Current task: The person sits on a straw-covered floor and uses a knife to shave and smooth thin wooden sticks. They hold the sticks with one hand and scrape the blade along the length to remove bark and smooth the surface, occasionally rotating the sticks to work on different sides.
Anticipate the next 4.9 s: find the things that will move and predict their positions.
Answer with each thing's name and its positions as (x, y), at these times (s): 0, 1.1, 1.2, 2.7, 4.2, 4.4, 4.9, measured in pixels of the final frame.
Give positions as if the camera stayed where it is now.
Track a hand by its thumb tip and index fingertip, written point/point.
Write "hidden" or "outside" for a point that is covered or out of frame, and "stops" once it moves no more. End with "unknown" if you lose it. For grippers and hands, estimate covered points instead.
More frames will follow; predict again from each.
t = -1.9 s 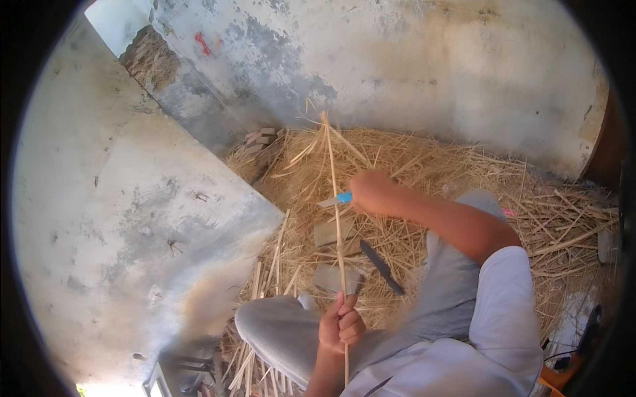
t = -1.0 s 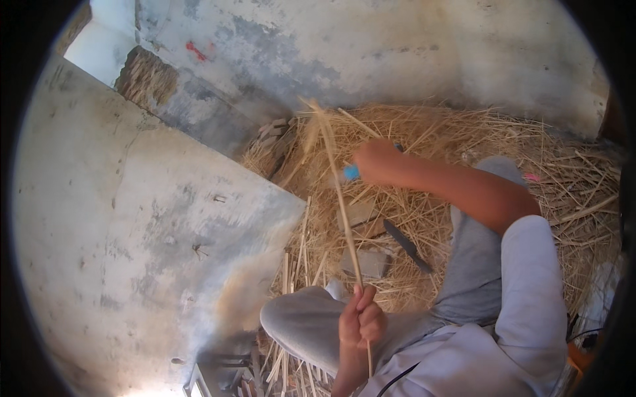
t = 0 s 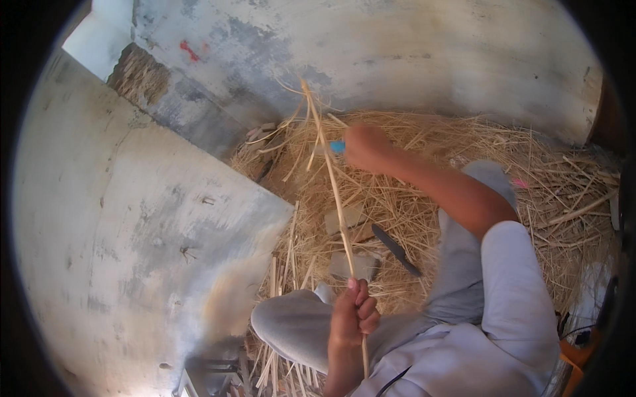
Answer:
long thin bamboo stick: (344, 230) (372, 232) (371, 233) (203, 240) (227, 289) (246, 288) (220, 238)
blue-handled knife: (337, 147) (368, 107) (370, 111) (427, 243) stops
left hand: (348, 278)/(356, 301) (371, 290)/(377, 305) (368, 289)/(374, 302) (246, 246)/(272, 250) (144, 316)/(144, 285) (137, 362)/(149, 352) (201, 395)/(216, 379)
right hand: (352, 152)/(359, 153) (373, 125)/(379, 129) (370, 134)/(377, 138) (412, 262)/(419, 262) (418, 259)/(422, 256) (422, 261)/(425, 257) (423, 266)/(423, 261)

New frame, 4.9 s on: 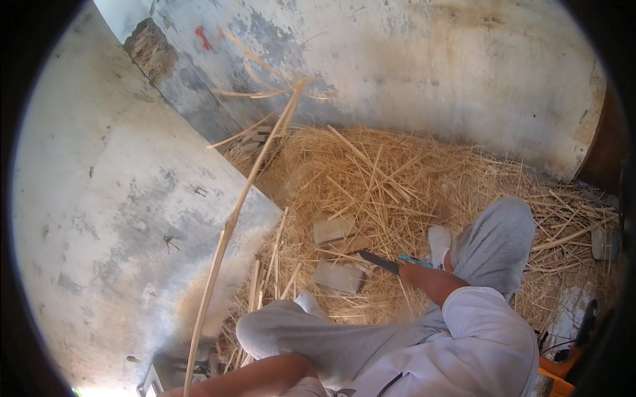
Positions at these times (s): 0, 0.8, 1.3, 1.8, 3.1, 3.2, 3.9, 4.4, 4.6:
long thin bamboo stick: (230, 226) (233, 236) (229, 261) (226, 238) (265, 228) (268, 229) (262, 221) (260, 230) (258, 232)
large black knife: (384, 263) (383, 263) (386, 264) (389, 259) (375, 256) (375, 255) (366, 250) (369, 255) (371, 255)
left hand: outside/(209, 382) outside (210, 267)/(246, 266) (222, 229)/(250, 233) (199, 218)/(218, 218) (199, 218)/(218, 219) (195, 217)/(225, 218) (188, 226)/(220, 227) (186, 235)/(218, 233)
right hand: (407, 284)/(407, 279) (405, 282)/(404, 280) (410, 289)/(410, 283) (406, 279)/(409, 278) (375, 267)/(380, 275) (383, 268)/(388, 280) (367, 259)/(374, 273) (374, 266)/(379, 280) (371, 263)/(372, 277)

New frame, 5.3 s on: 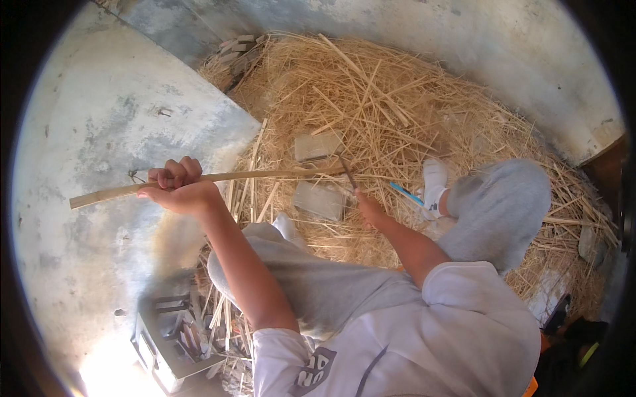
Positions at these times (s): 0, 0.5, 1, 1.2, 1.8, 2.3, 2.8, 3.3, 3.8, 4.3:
long thin bamboo stick: (214, 177) (208, 185) (216, 179) (218, 177) (208, 179) (204, 173) (208, 174) (209, 182) (195, 185) (196, 188)
large black knife: (350, 177) (360, 188) (354, 181) (331, 171) (363, 181) (348, 181) (332, 177) (362, 192) (360, 192) (359, 171)
left hand: (132, 198)/(167, 182) (134, 208)/(169, 194) (132, 213)/(171, 190) (134, 206)/(173, 187) (134, 206)/(169, 186) (126, 192)/(156, 178) (129, 183)/(150, 181) (130, 202)/(160, 199) (118, 215)/(151, 205) (109, 220)/(147, 210)
right hand: (354, 191)/(363, 210) (369, 193)/(374, 213) (358, 190)/(367, 209) (346, 189)/(357, 200) (366, 196)/(371, 211) (346, 195)/(350, 207) (338, 196)/(343, 205) (363, 207)/(370, 215) (366, 208)/(374, 224) (364, 195)/(369, 210)

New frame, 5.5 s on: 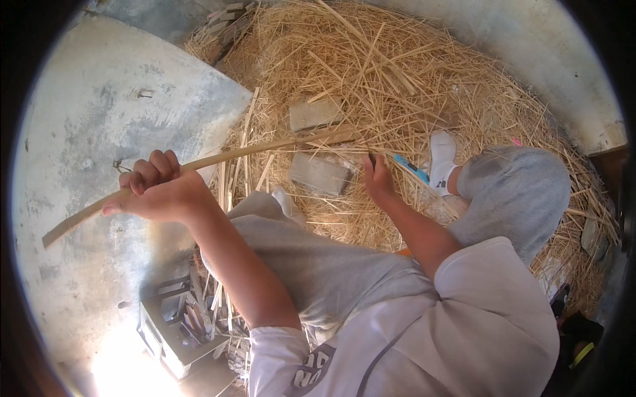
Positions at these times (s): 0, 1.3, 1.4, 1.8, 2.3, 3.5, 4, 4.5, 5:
long thin bamboo stick: (199, 164) (206, 165) (197, 158) (206, 164) (202, 170) (182, 176) (182, 178) (186, 176) (184, 183)
large black knife: (370, 147) (367, 151) (363, 125) (363, 118) (362, 152) (366, 154) (359, 152) (360, 148) (343, 107)
left hand: (101, 215)/(143, 192) (107, 222)/(145, 192) (107, 223)/(144, 190) (98, 226)/(132, 199) (105, 230)/(137, 202) (104, 225)/(141, 195) (110, 229)/(143, 201) (111, 225)/(144, 201) (110, 230)/(142, 206)
right hand: (367, 162)/(371, 169) (371, 163)/(379, 177) (365, 145)/(371, 158) (366, 146)/(370, 153) (372, 167)/(379, 174) (368, 167)/(379, 177) (369, 171)/(378, 176) (367, 163)/(373, 160) (349, 138)/(352, 129)

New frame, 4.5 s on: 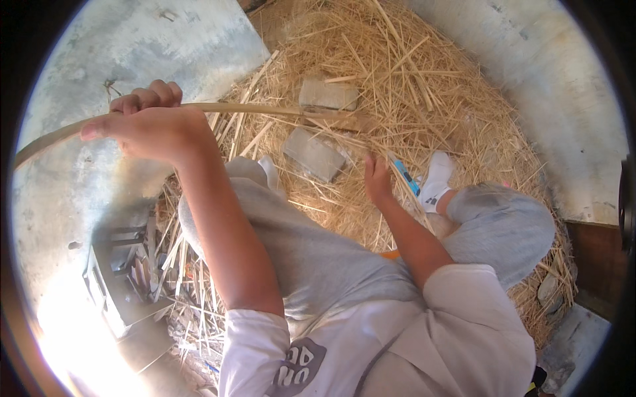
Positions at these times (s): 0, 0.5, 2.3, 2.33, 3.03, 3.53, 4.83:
long thin bamboo stick: (199, 107) (191, 115) (193, 110) (192, 109) (195, 109) (205, 110) (173, 215)
blue-handled knife: (406, 177) (406, 177) (406, 177) (406, 177) (406, 177) (406, 177) (395, 156)
large black knife: (367, 142) (371, 98) (389, 118) (373, 138) (366, 155) (382, 132) (360, 161)
left hand: (84, 144)/(135, 123) (81, 151)/(130, 129) (85, 145)/(131, 128) (85, 143)/(132, 126) (88, 137)/(134, 124) (90, 137)/(133, 125) (57, 318)/(75, 307)
right hand: (370, 159)/(374, 158) (367, 129)/(369, 122) (376, 143)/(376, 146) (371, 153)/(374, 155) (367, 175)/(373, 188) (372, 148)/(374, 150) (393, 169)/(401, 162)

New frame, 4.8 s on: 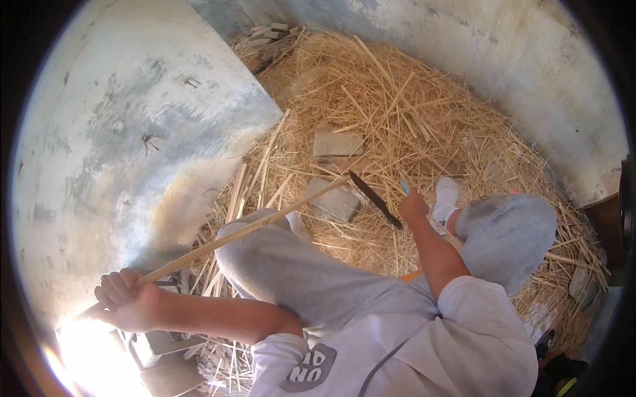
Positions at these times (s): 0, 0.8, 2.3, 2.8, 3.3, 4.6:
long thin bamboo stick: (214, 244) (228, 194) (425, 241) (413, 247) (445, 212) (441, 225)
blue-handled knife: (406, 190) (421, 206) hidden hidden hidden hidden
large black knife: (376, 199) (374, 201) (414, 105) (507, 174) (421, 227) (426, 235)
left hand: (92, 312)/(115, 305) (111, 333)/(128, 321) (400, 280)/(381, 264) (381, 290)/(380, 277) (421, 243)/(419, 249) (411, 261)/(402, 280)
right hand: (406, 202)/(413, 195) (385, 217)/(388, 215) (404, 112)/(419, 124) (507, 186)/(497, 208) (449, 267)/(461, 259) (450, 268)/(472, 268)

